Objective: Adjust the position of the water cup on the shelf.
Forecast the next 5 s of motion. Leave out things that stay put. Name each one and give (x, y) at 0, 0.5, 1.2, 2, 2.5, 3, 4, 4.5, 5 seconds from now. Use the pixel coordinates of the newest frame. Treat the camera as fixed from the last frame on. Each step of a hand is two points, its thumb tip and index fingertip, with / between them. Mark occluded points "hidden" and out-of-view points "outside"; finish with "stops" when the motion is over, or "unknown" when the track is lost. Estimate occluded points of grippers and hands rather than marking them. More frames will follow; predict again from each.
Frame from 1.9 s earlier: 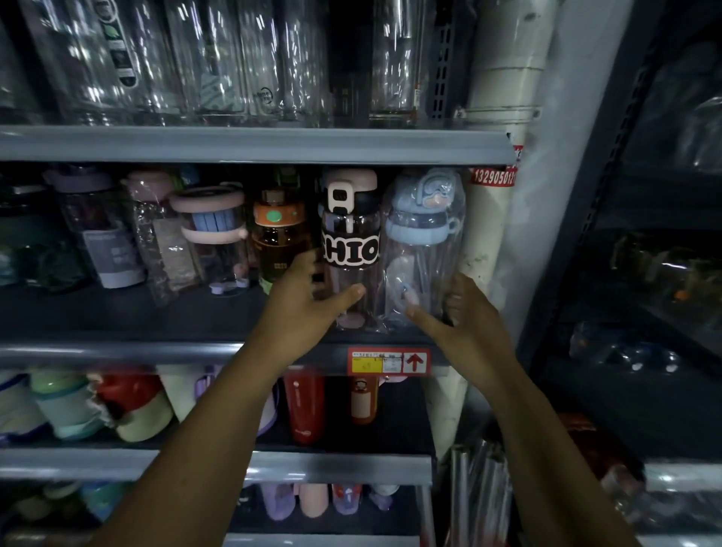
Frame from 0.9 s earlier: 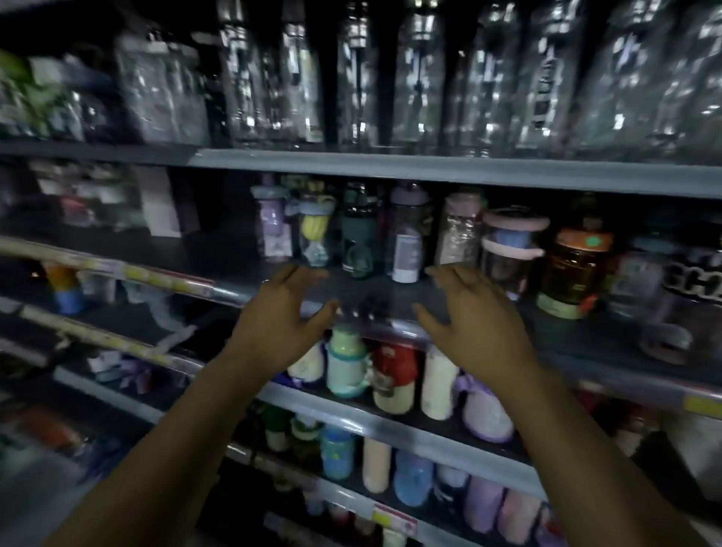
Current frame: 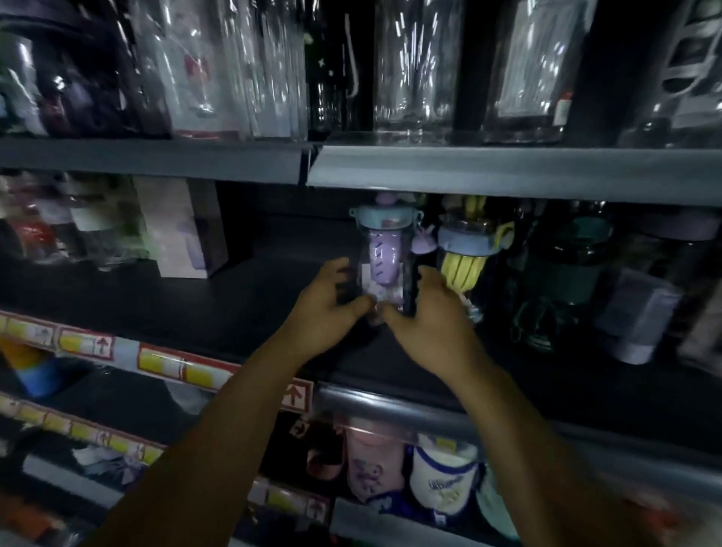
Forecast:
clear bottle with purple infuser and blue lid: (385, 259) (352, 255) (322, 267) (298, 256) (297, 256) (296, 257) (294, 256) (288, 256) (288, 260)
clear bottle with pale green lid: hidden (393, 219) (393, 219) (398, 235) (388, 251) (373, 251) (376, 242) (374, 236) (329, 235)
left hand: (370, 302)/(356, 268) (346, 316)/(335, 273) (325, 305)/(318, 290) (318, 304)/(296, 271) (319, 301)/(298, 266) (319, 302)/(298, 268) (320, 302)/(300, 268) (319, 304)/(296, 270) (325, 309)/(302, 273)
right hand: (386, 305)/(404, 282) (336, 289)/(362, 279) (328, 288)/(352, 280) (384, 272)/(405, 269) (382, 286)/(418, 275) (352, 290)/(407, 274) (386, 280)/(402, 281) (396, 279)/(404, 282) (343, 295)/(365, 285)

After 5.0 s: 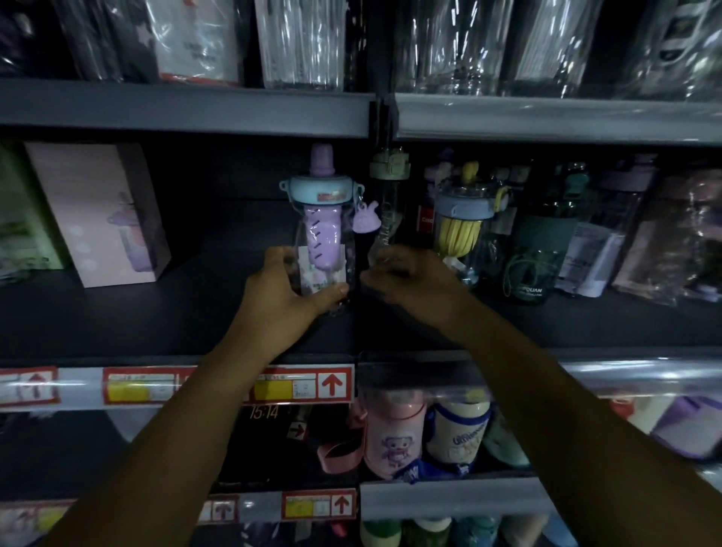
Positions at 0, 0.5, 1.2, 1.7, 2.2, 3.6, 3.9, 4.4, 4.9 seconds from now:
clear bottle with purple infuser and blue lid: (323, 235) (358, 257) (404, 234) (407, 230) (407, 230) (487, 185) stops
blue and yellow bunny-ear bottle: (460, 231) (460, 231) (460, 231) (460, 231) (464, 230) (429, 255) (401, 259) (393, 257) (394, 258)
purple bottle with white label and strap: (434, 192) (434, 192) (434, 192) (434, 192) (434, 192) (434, 192) (434, 192) (439, 205) (439, 209)
left hand: (345, 289)/(308, 254) (366, 292)/(349, 292) (393, 296)/(375, 253) (396, 281)/(377, 244) (389, 278)/(350, 248) (467, 301)/(424, 251) (451, 304)/(390, 256) (432, 311)/(367, 244) (434, 309)/(368, 243)
right hand: (359, 272)/(370, 261) (360, 250)/(366, 266) (404, 273)/(409, 267) (409, 281)/(416, 276) (457, 270)/(466, 266) (454, 291)/(460, 266) (459, 297)/(444, 283) (427, 255)/(436, 249) (426, 255)/(431, 259)

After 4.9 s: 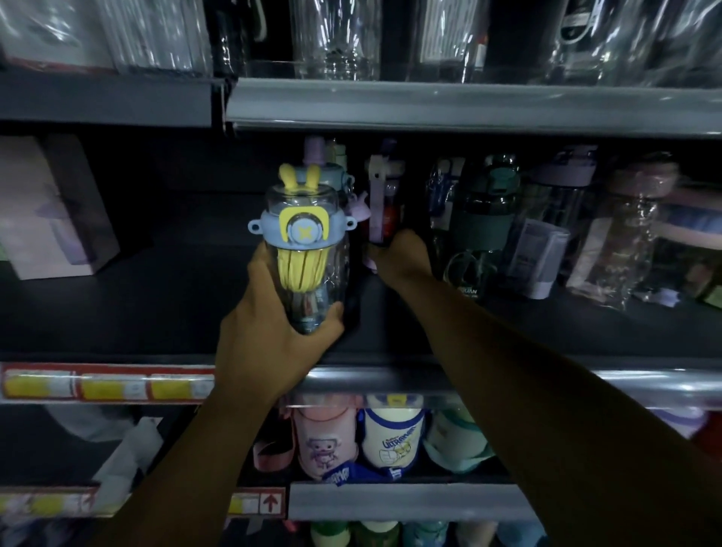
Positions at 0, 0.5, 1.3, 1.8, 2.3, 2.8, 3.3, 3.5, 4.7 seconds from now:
clear bottle with purple infuser and blue lid: (324, 178) (324, 178) (324, 178) (324, 178) (324, 178) (324, 178) (324, 178) (324, 178) (317, 225)
blue and yellow bunny-ear bottle: (303, 255) (304, 253) (305, 252) (303, 253) (305, 252) (307, 254) (322, 256) (335, 256) (402, 231)
purple bottle with white label and strap: (385, 203) (397, 223) (401, 228) (396, 224) (388, 211) (389, 206) (387, 160) stops
left hand: (340, 310)/(273, 239) (342, 309)/(272, 239) (340, 307)/(270, 236) (339, 306)/(271, 238) (340, 310)/(275, 242) (343, 312)/(274, 238) (347, 323)/(289, 237) (362, 330)/(298, 239) (331, 288)/(314, 269)
right hand: (366, 251)/(373, 256) (362, 291)/(394, 269) (394, 292)/(419, 268) (383, 282)/(401, 278) (379, 258)/(393, 258) (373, 263)/(388, 263) (306, 298)/(333, 266) (316, 292)/(353, 249) (388, 251)/(426, 228)

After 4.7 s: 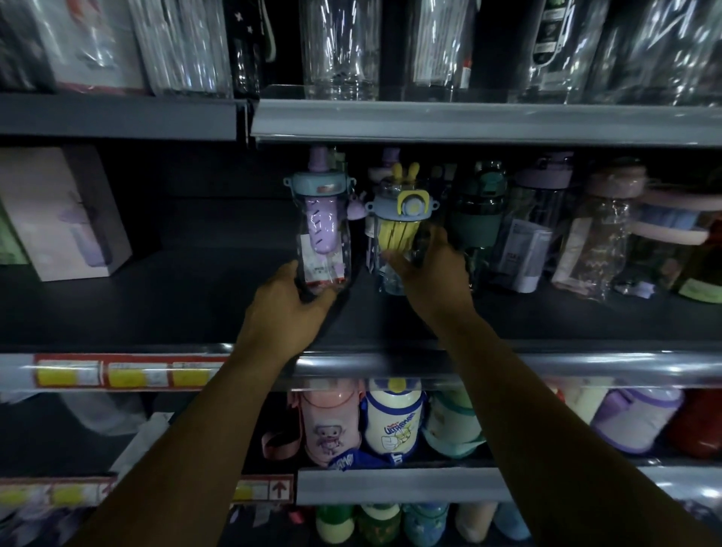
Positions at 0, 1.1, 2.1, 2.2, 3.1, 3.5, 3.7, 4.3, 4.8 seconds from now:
dark green bottle with teal sleeve: (476, 227) (476, 227) (476, 227) (476, 227) (473, 228) (467, 245) (437, 250) (403, 246) (407, 244)
clear bottle with red label and cream lid: (441, 194) (441, 194) (441, 194) (441, 194) (441, 194) (441, 194) (441, 194) (444, 216) (441, 215)
left hand: (335, 284)/(319, 267) (326, 280)/(303, 251) (324, 281)/(293, 277) (318, 281)/(294, 280) (443, 289)/(420, 273) (450, 273)/(420, 261) (452, 267)/(408, 240) (418, 262)/(381, 236) (419, 264)/(389, 240)
right hand: (386, 249)/(421, 229) (376, 265)/(409, 242) (391, 266)/(422, 245) (403, 269)/(426, 247) (452, 259)/(485, 239) (448, 285)/(479, 251) (423, 301)/(450, 267) (425, 264)/(451, 244) (438, 247)/(458, 243)

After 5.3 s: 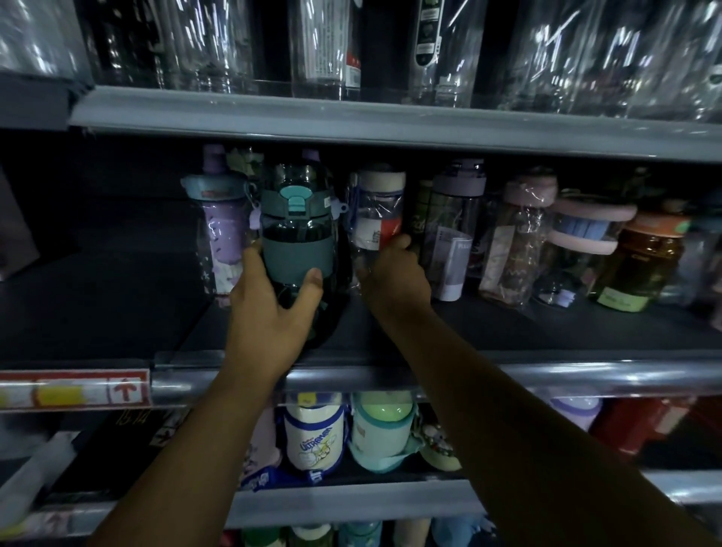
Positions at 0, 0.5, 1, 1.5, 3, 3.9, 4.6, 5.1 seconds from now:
dark green bottle with teal sleeve: (299, 252) (300, 253) (302, 254) (304, 254) (322, 255) (385, 241) (379, 237) (393, 232)
left hand: (315, 271)/(285, 241) (319, 271)/(283, 240) (322, 271)/(282, 240) (320, 273)/(286, 242) (337, 277)/(300, 244) (343, 298)/(335, 300) (347, 295)/(336, 287) (365, 294)/(351, 281)
right hand: (365, 254)/(401, 243) (369, 269)/(398, 256) (354, 270)/(408, 236) (353, 274)/(406, 242) (371, 282)/(376, 287) (371, 288)/(394, 251) (372, 277)/(396, 259) (456, 269)/(473, 255)

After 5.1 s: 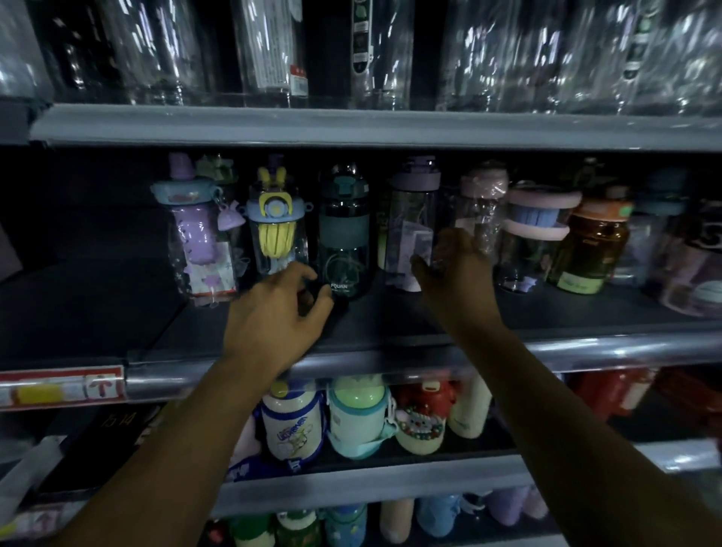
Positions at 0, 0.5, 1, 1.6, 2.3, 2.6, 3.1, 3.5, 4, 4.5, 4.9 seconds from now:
clear bottle with lilac lid and leaflet: (412, 226) (411, 224) (408, 239) (382, 247) (343, 245) (343, 244) (341, 243) (339, 245) (343, 245) stops
green panda cup: (382, 231) (382, 231) (382, 231) (382, 231) (382, 231) (398, 226) (402, 235) (411, 249) (403, 249) stops
left hand: (328, 286)/(316, 274) (379, 291)/(367, 285) (390, 290)/(372, 277) (407, 298)/(360, 257) (377, 295)/(320, 237) (372, 296)/(322, 239) (369, 295)/(319, 240) (369, 294)/(320, 243) (376, 292)/(325, 243) (390, 292)/(328, 246) (388, 292)/(326, 247)
right hand: (417, 260)/(433, 245) (400, 270)/(428, 257) (390, 294)/(428, 268) (400, 301)/(398, 274) (398, 266)/(414, 265) (378, 241)/(413, 234) (381, 253)/(411, 242) (405, 280)/(434, 253) (395, 286)/(430, 251) (392, 278)/(426, 245) (400, 275)/(431, 241)

